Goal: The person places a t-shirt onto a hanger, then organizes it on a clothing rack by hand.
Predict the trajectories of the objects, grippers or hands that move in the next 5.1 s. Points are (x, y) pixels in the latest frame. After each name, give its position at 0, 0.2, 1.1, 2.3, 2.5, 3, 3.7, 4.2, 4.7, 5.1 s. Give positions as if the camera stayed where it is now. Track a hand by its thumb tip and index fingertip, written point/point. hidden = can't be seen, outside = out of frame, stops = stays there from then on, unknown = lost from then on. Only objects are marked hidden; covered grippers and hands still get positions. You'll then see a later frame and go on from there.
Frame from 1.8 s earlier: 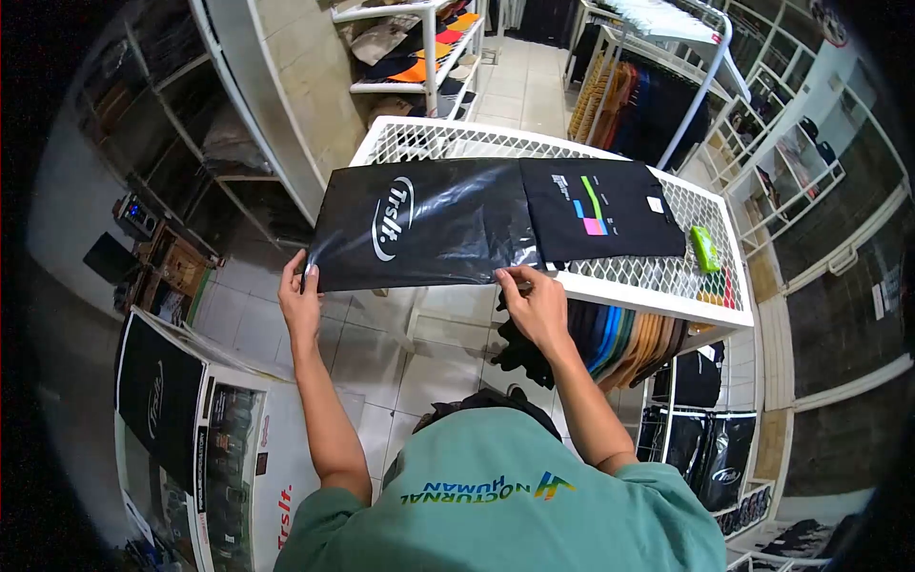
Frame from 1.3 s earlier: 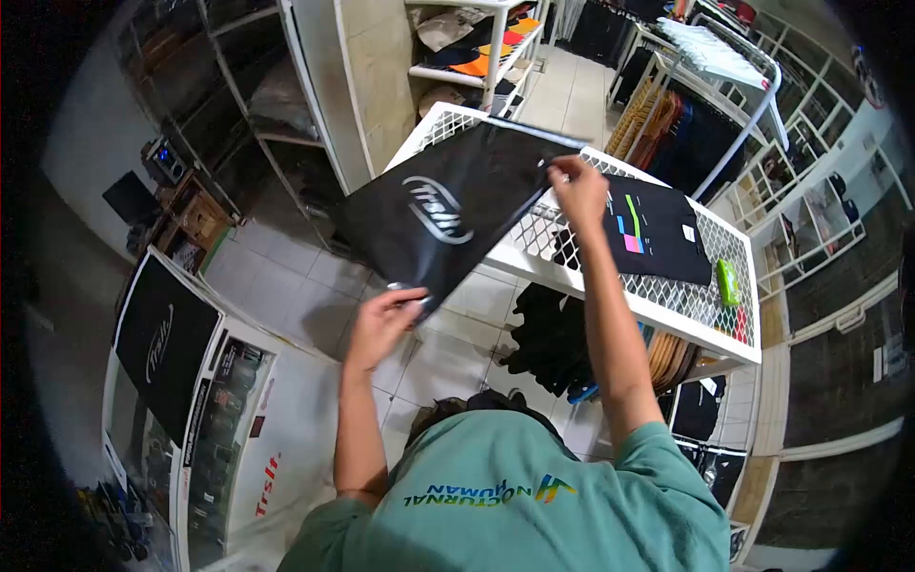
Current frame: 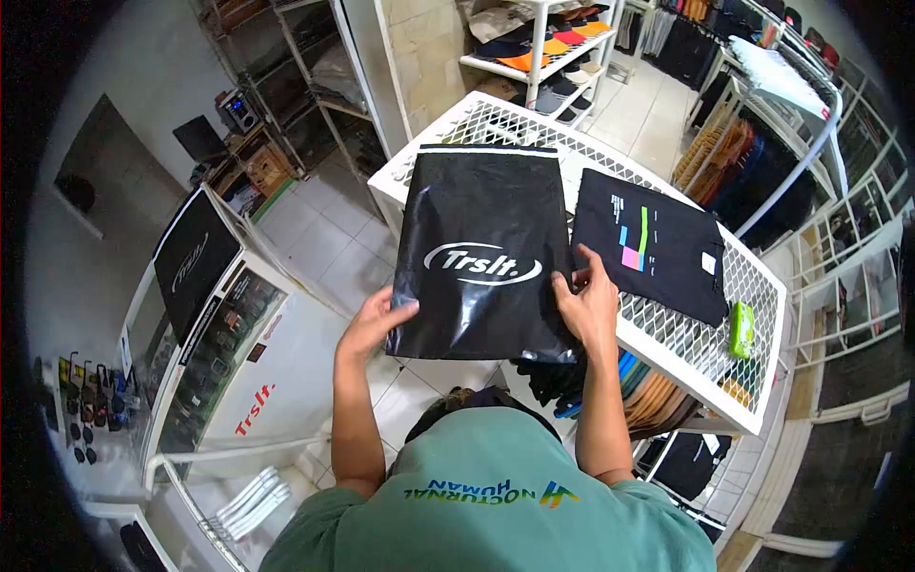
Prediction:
black plastic bag with white logo: (483, 255) (479, 261) (257, 254) (207, 266) (196, 268) stops
left hand: (416, 301)/(418, 286) (417, 284)/(419, 276) (197, 254)/(197, 240) (172, 297)/(167, 301) (162, 300)/(155, 301) (186, 306)/(181, 295) (184, 322)/(171, 315) (373, 245)/(374, 233) (609, 203)/(611, 185) (599, 185)/(600, 169)
right hand: (557, 272)/(582, 247) (544, 264)/(572, 237) (277, 172)/(290, 169) (213, 214)/(222, 206) (199, 222)/(205, 202) (204, 277)/(205, 252) (226, 259)/(229, 233) (480, 252)/(484, 234) (627, 306)/(642, 293) (628, 294)/(651, 285)

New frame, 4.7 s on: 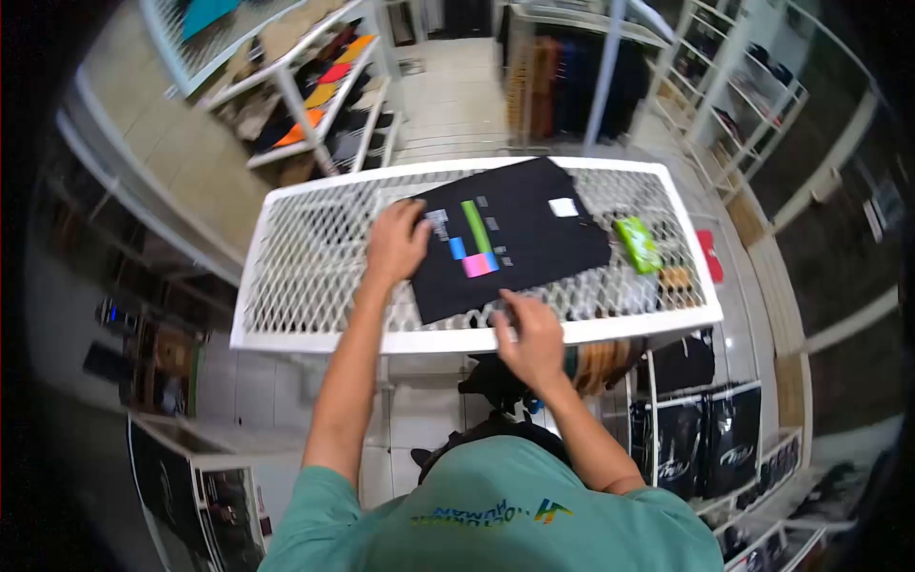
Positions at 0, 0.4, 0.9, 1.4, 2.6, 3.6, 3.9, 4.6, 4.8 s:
black printed t-shirt: (500, 236) (505, 236) (452, 252) (452, 261) (456, 259) (465, 250) (450, 183) (447, 217) (455, 192)
left hand: (425, 226)/(418, 206) (412, 209)/(405, 193) (381, 289)/(374, 276) (387, 304)/(375, 289) (388, 310)/(376, 302) (423, 200)/(421, 202) (382, 123)/(387, 112) (401, 272)/(387, 211) (396, 170)/(379, 146)
right hand: (498, 316)/(504, 294) (489, 306)/(509, 278) (521, 242)/(524, 230) (540, 268)/(549, 249) (524, 294)/(538, 280) (504, 195)/(513, 199) (507, 110)/(502, 107) (508, 272)/(520, 204) (509, 158)/(528, 137)

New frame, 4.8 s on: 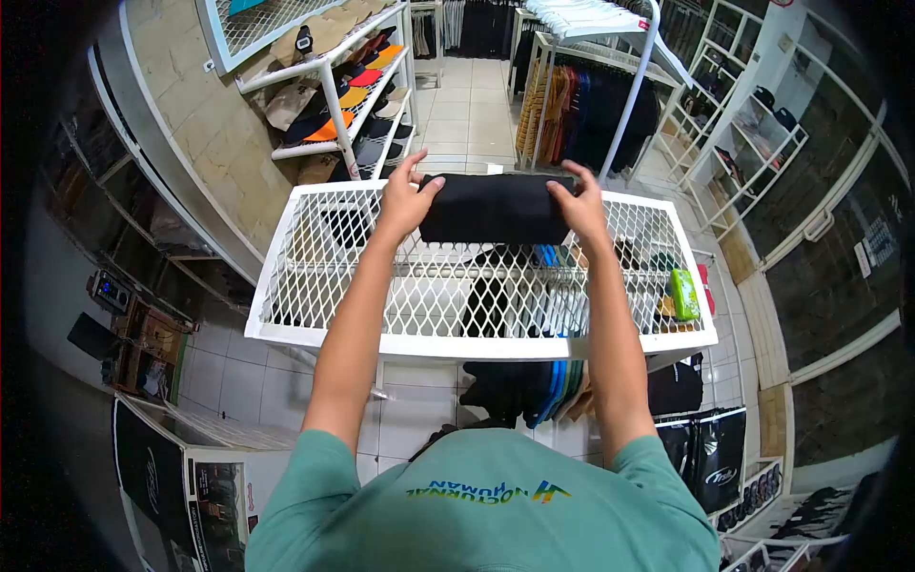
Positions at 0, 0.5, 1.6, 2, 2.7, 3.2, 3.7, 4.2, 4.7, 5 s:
black printed t-shirt: (495, 210) (492, 206) (491, 288) (492, 279) (497, 293) (495, 289) (478, 276) (472, 277) (474, 274) (475, 265)
left hand: (444, 182)/(426, 157) (433, 197)/(420, 206) (436, 309)/(408, 266) (424, 343)/(414, 305) (549, 231)/(533, 216) (544, 210)/(539, 202) (479, 179)/(479, 185) (456, 190)/(467, 193) (431, 204)/(418, 201) (424, 188)/(419, 189)
right hand: (547, 185)/(563, 168) (553, 200)/(562, 209) (550, 315)/(576, 283) (577, 357)/(595, 327) (542, 373)/(590, 342) (534, 366)/(555, 365) (480, 375)/(491, 345) (490, 177)/(493, 176) (493, 180)/(495, 183) (507, 167)/(508, 168)

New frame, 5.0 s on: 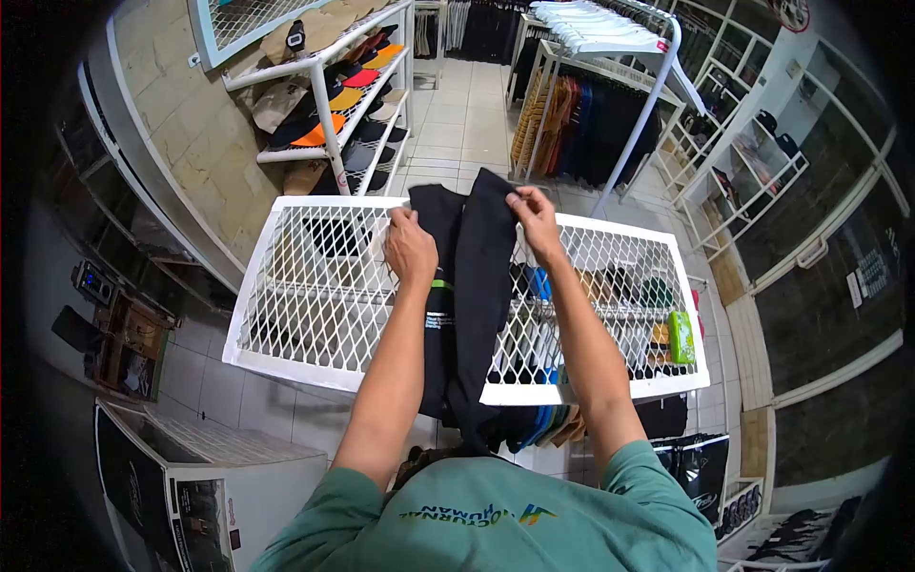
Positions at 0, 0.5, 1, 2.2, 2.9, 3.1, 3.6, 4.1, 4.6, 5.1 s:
black printed t-shirt: (466, 297) (488, 283) (481, 306) (486, 317) (511, 308) (507, 308) (503, 310) (505, 310) (467, 309) (445, 310)
left hand: (416, 212)/(410, 212) (400, 164)/(389, 163) (379, 343)/(369, 343) (426, 413)/(411, 414) (468, 356)/(454, 344) (453, 285)/(446, 268) (462, 277)/(446, 263) (454, 270)/(442, 253) (345, 225)/(334, 208) (325, 323)/(311, 324)
right hand: (507, 195)/(508, 195) (579, 158)/(589, 156) (545, 279)/(552, 264) (418, 213)/(431, 215) (540, 225)/(555, 229) (535, 243)/(550, 233) (540, 237)/(549, 238) (543, 235)/(549, 239) (548, 231)/(549, 239) (561, 294)/(568, 298)

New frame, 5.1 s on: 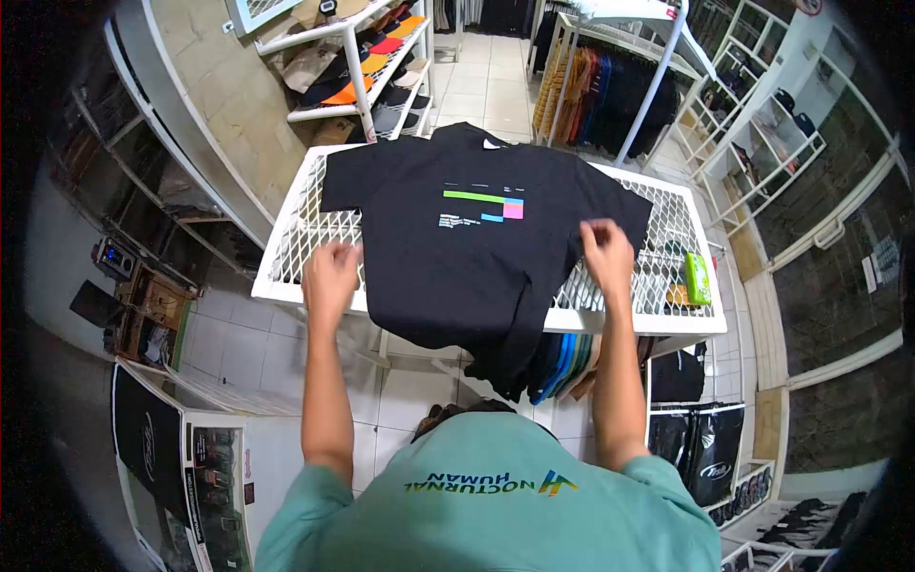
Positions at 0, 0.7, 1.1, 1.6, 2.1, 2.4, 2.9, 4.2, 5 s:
black printed t-shirt: (472, 240) (474, 246) (489, 261) (489, 270) (492, 268) (497, 267) (501, 201) (497, 211) (497, 266)
left hand: (357, 247)/(344, 251) (345, 298)/(346, 320) (364, 326)/(367, 320) (368, 331)/(381, 305) (383, 305)/(385, 296) (412, 257)/(394, 231) (366, 60)/(374, 48) (394, 201)/(398, 203) (364, 312)/(362, 329)
right hand: (581, 225)/(588, 232) (593, 264)/(590, 269) (627, 269)/(629, 265) (617, 301)/(617, 285) (610, 276)/(617, 261) (621, 243)/(628, 228) (647, 108)/(658, 90) (615, 228)/(624, 218) (616, 346)/(643, 326)

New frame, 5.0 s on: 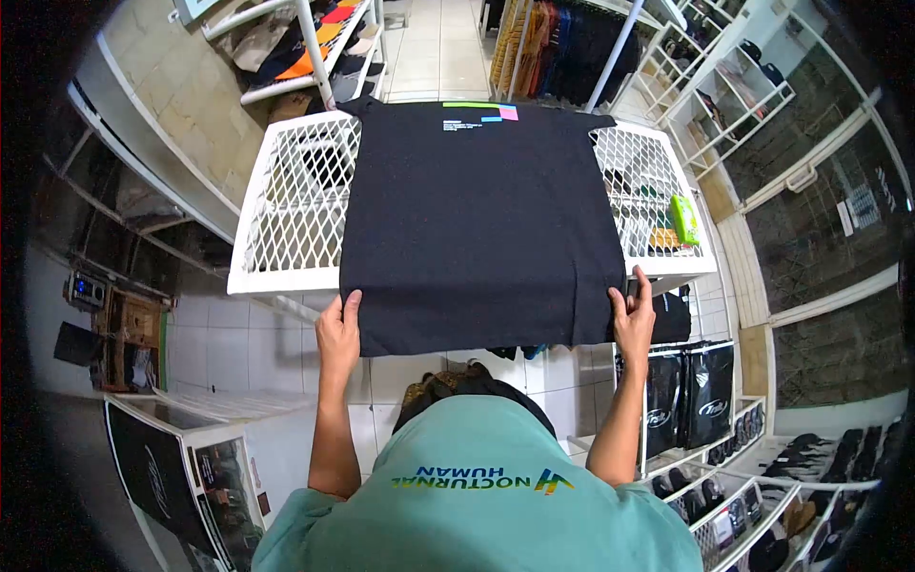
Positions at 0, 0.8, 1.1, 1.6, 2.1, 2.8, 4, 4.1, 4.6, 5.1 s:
black printed t-shirt: (483, 222) (465, 221) (465, 221) (465, 221) (465, 221) (465, 221) (465, 221) (465, 221) (467, 213) (471, 228)
white hanger with red label: hidden hidden hidden hidden outside outside (546, 285) (544, 290) (530, 318) (493, 370)
left hand: (352, 289)/(351, 307) (430, 361)/(404, 347) (404, 449)/(386, 448) outside outside outside (376, 318)/(340, 308) (376, 311)/(324, 301) (388, 345)/(376, 322) (376, 334)/(372, 321)
right hand: (614, 291)/(637, 269) (504, 338)/(498, 328) (430, 399)/(420, 394) (375, 559)/(368, 560) outside outside (575, 300)/(578, 270) (574, 307)/(577, 276) (559, 341)/(562, 310) (533, 381)/(520, 357)

